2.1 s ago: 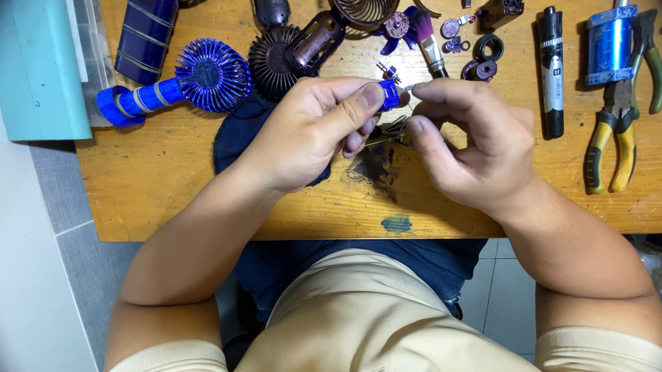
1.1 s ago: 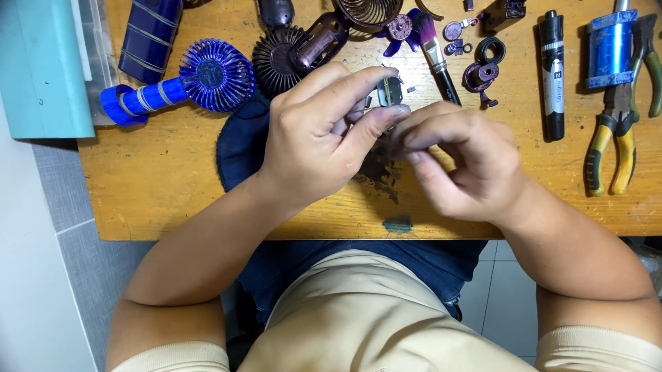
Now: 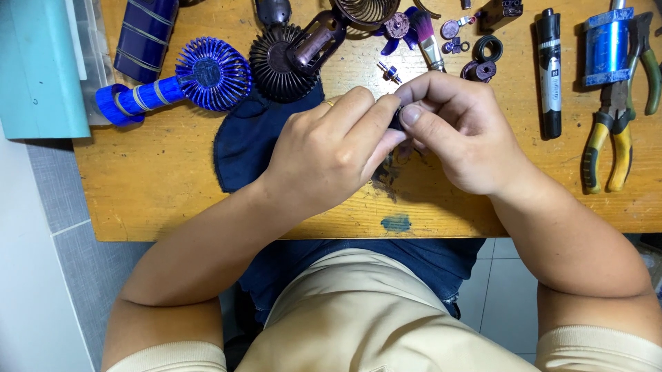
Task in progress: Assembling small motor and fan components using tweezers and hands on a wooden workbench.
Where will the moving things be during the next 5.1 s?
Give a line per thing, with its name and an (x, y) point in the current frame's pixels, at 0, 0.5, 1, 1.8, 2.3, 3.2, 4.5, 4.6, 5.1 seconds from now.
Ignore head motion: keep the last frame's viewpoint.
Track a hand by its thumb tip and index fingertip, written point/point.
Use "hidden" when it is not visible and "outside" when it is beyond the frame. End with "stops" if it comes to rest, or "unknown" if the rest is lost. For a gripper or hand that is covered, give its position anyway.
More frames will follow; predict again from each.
small blue plastic motor housing: (398, 118) (420, 114) (414, 115) (403, 116) (401, 117) (392, 108) (374, 76) stops
thin tan rubber band: (409, 105) (421, 107) (414, 113) (407, 117) (405, 121) (404, 122) (410, 112) (425, 128) (439, 113)
left hand: (403, 127)/(394, 107) (398, 123)/(396, 90) (402, 123)/(419, 111) (387, 113)/(411, 104) (391, 119)/(413, 104) (396, 127)/(406, 95) (381, 96)/(384, 47) stops
right hand: (402, 110)/(389, 108) (438, 114)/(415, 101) (424, 124)/(407, 96) (410, 118)/(421, 110) (405, 143)/(429, 93) (409, 145)/(422, 131) (453, 160)/(433, 178) (462, 175)/(451, 191) (488, 166)/(493, 180)

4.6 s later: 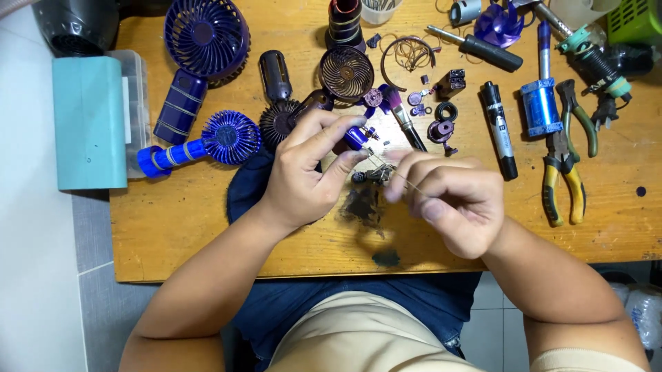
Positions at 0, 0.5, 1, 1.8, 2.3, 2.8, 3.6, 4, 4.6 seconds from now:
small blue plastic motor housing: (355, 137) (354, 135) (355, 136) (364, 149) (370, 151) (371, 152) (356, 136) (380, 185) (370, 153)
thin tan rubber band: (393, 172) (403, 161) (406, 156) (414, 170) (411, 182) (412, 175) (434, 164) (414, 158) (388, 149)
left hand: (361, 150)/(361, 118) (361, 149)/(361, 117) (361, 152)/(361, 120) (370, 160)/(368, 132) (374, 164)/(372, 132) (376, 166)/(373, 133) (366, 152)/(371, 133) (384, 205)/(392, 182) (367, 152)/(376, 136)
right hand: (420, 205)/(418, 220) (438, 197)/(449, 209) (460, 173)/(469, 200) (455, 183)/(469, 206) (439, 200)/(454, 214) (442, 184)/(461, 206) (477, 187)/(481, 207) (397, 205)/(382, 206) (405, 157)/(383, 159)

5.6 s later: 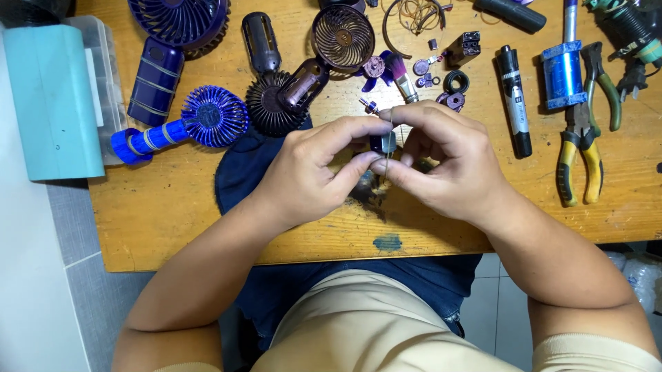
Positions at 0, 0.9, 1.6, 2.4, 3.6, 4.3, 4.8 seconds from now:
small blue plastic motor housing: (383, 143) (386, 144) (369, 132) (346, 110) (348, 114) (361, 127) (351, 121)
thin tan rubber band: (389, 150) (390, 143) (379, 151) (380, 139) (380, 138) (373, 144) (366, 146)
left hand: (372, 150)/(390, 120) (386, 161)/(385, 128) (370, 138)/(378, 115) (346, 115)/(349, 103) (344, 112)/(348, 99) (356, 120)/(362, 114) (345, 114)/(351, 113)
right hand: (377, 162)/(386, 116) (387, 148)/(389, 124) (402, 143)/(386, 158) (400, 187)/(422, 193) (378, 184)/(413, 165) (357, 195)/(369, 157) (361, 187)/(378, 155)

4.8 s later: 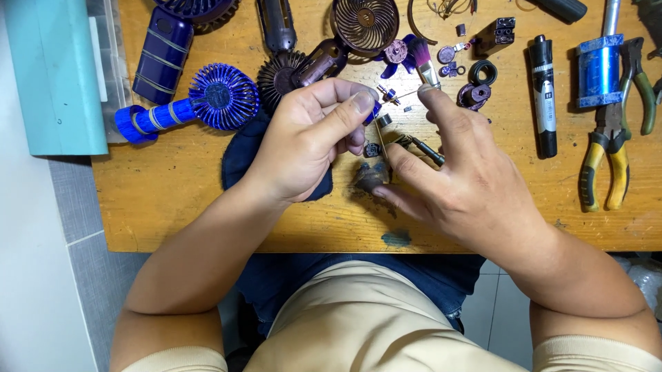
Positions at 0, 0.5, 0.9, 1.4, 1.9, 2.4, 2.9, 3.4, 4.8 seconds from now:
thin tan rubber band: (385, 137) (378, 148) (411, 140) (391, 145) (384, 133) (382, 133) (382, 144) (410, 138) (394, 140)
left hand: (366, 101)/(371, 101) (367, 110)/(379, 93) (360, 115)/(379, 97) (366, 101)/(375, 91) (366, 96)/(370, 86) (370, 102)/(375, 91) (374, 106)/(379, 89) (376, 113)/(387, 97) (376, 103)/(378, 98)
right hand: (377, 180)/(398, 148) (430, 219)/(416, 196) (464, 240)/(434, 203) (384, 211)/(412, 163) (371, 198)/(389, 150) (374, 196)/(389, 151) (374, 233)/(382, 174) (430, 237)/(406, 174) (402, 221)/(402, 168)

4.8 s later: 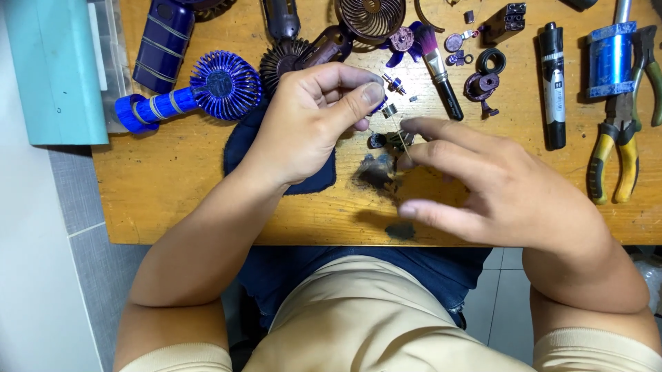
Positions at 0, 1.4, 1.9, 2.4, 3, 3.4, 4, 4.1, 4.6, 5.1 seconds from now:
small blue plastic motor housing: (379, 102) (376, 92) (372, 83) (368, 78) (377, 98) (380, 106) (382, 103) (384, 106) (385, 121) (386, 112)
thin tan rubber band: (398, 132) (426, 112) (414, 117) (424, 121) (412, 107) (395, 129) (391, 130) (394, 128) (404, 125) (398, 128)
left hand: (380, 94)/(382, 89) (367, 94)/(381, 73) (360, 84)/(370, 67) (356, 71)/(366, 60) (372, 85)/(378, 92) (376, 94)/(381, 98) (374, 88)/(381, 90) (378, 97)/(386, 93) (382, 108)/(382, 107) (378, 106)/(386, 96)
right hand: (406, 215)/(406, 161) (479, 186)/(453, 172) (463, 216)/(434, 192) (456, 186)/(486, 190) (413, 190)/(430, 160) (382, 187)/(378, 158) (372, 191)/(373, 155) (368, 190)/(372, 146) (373, 190)/(379, 149) (375, 183)/(388, 149)

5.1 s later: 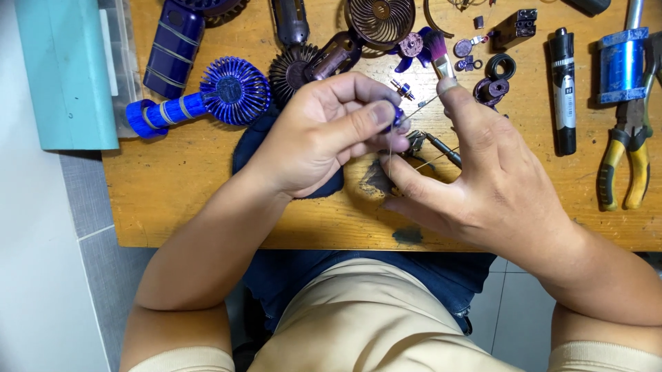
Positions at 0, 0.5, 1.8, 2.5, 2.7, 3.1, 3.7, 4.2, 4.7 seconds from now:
small blue plastic motor housing: (394, 119) (393, 144) (393, 162) (395, 159) (395, 153) (394, 150) (397, 144) (403, 146) (406, 156)
thin tan rubber band: (405, 134) (409, 148) (401, 169) (405, 164) (405, 161) (406, 158) (406, 146) (403, 155) hidden
left hand: (386, 112)/(394, 102) (391, 132)/(406, 126) (401, 148)/(397, 145) (400, 142)/(410, 144) (398, 138)/(407, 142) (401, 134)/(407, 141) (403, 125)/(405, 125) (406, 129)/(409, 106) (412, 139)/(421, 97)
right hand: (382, 188)/(396, 155) (386, 209)/(396, 165) (383, 218)/(410, 167) (397, 184)/(411, 156) (397, 183)/(410, 155) (397, 180)/(409, 155) (390, 186)/(409, 167) (387, 184)/(404, 164) (387, 191)/(400, 158)

